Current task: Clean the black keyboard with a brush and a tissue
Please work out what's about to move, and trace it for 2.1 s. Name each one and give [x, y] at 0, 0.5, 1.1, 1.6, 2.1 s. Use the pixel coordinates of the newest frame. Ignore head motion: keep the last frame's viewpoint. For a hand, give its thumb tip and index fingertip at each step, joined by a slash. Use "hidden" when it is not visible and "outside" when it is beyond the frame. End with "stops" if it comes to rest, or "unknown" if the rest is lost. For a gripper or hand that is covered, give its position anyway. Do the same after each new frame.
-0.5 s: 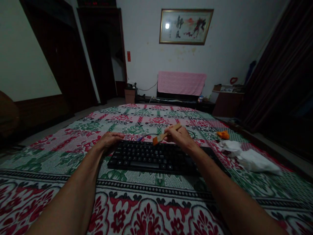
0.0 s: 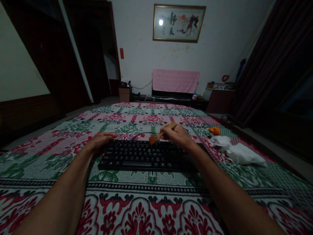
wooden-handled brush with orange bristles: [162, 134] [171, 133] [185, 140] [197, 140] [193, 138]
left hand: [116, 140]/[117, 137] [124, 136]/[127, 135] [138, 138]/[137, 141] [120, 134]/[114, 141] [117, 133]/[114, 138]
right hand: [165, 129]/[162, 133] [174, 128]/[173, 134] [188, 135]/[186, 139] [201, 137]/[200, 141] [198, 136]/[197, 140]

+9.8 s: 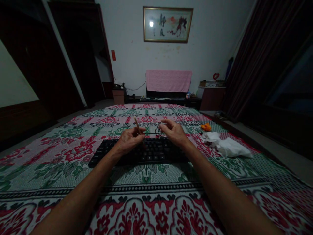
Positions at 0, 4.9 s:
right hand: [161, 127]/[160, 124] [164, 148]/[163, 133]

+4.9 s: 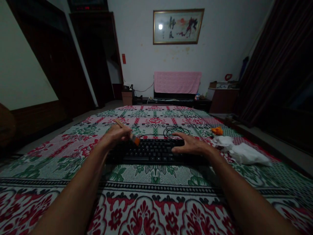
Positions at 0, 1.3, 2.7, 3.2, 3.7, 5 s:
wooden-handled brush with orange bristles: hidden [137, 136] [110, 134] hidden hidden [112, 136]
right hand: [174, 150]/[172, 135] [165, 168]/[162, 140] [147, 165]/[148, 140] stops

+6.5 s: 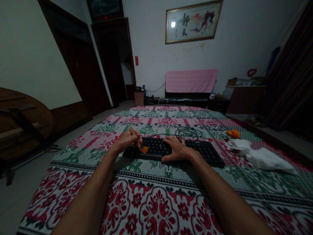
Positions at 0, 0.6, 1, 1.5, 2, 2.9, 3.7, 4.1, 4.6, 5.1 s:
wooden-handled brush with orange bristles: [138, 140] [138, 144] [121, 138] [120, 138] [131, 141] [133, 136] [127, 134] [142, 135] [150, 135] [153, 139]
left hand: [138, 140]/[139, 136] [138, 142]/[140, 138] [125, 136]/[126, 134] [124, 134]/[124, 133] [132, 138]/[134, 135] [135, 134]/[135, 130] [129, 133]/[130, 130] [144, 134]/[142, 132] [151, 132]/[149, 133] [153, 135]/[152, 134]
right hand: [163, 163]/[162, 141] [163, 163]/[163, 141] [163, 163]/[163, 141] [163, 162]/[162, 141] [165, 164]/[163, 141] [164, 164]/[163, 141] [165, 164]/[163, 141] [159, 147]/[155, 141] [157, 143]/[153, 144] [156, 143]/[153, 147]

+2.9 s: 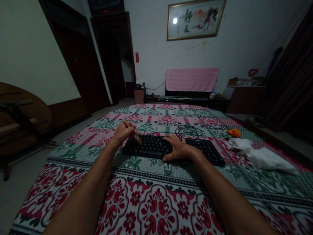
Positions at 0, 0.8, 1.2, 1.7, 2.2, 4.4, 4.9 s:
wooden-handled brush with orange bristles: [133, 133] [126, 130] [142, 132] [151, 132] [153, 136] [164, 134] [195, 132]
left hand: [134, 131]/[134, 127] [129, 130]/[130, 126] [144, 131]/[142, 129] [152, 129]/[149, 130] [154, 132]/[152, 131] [129, 137]/[130, 136] [130, 135]/[131, 136]
right hand: [164, 162]/[163, 139] [164, 162]/[163, 139] [159, 145]/[155, 139] [157, 141]/[153, 142] [157, 141]/[153, 144] [162, 135]/[160, 137] [196, 127]/[194, 131]

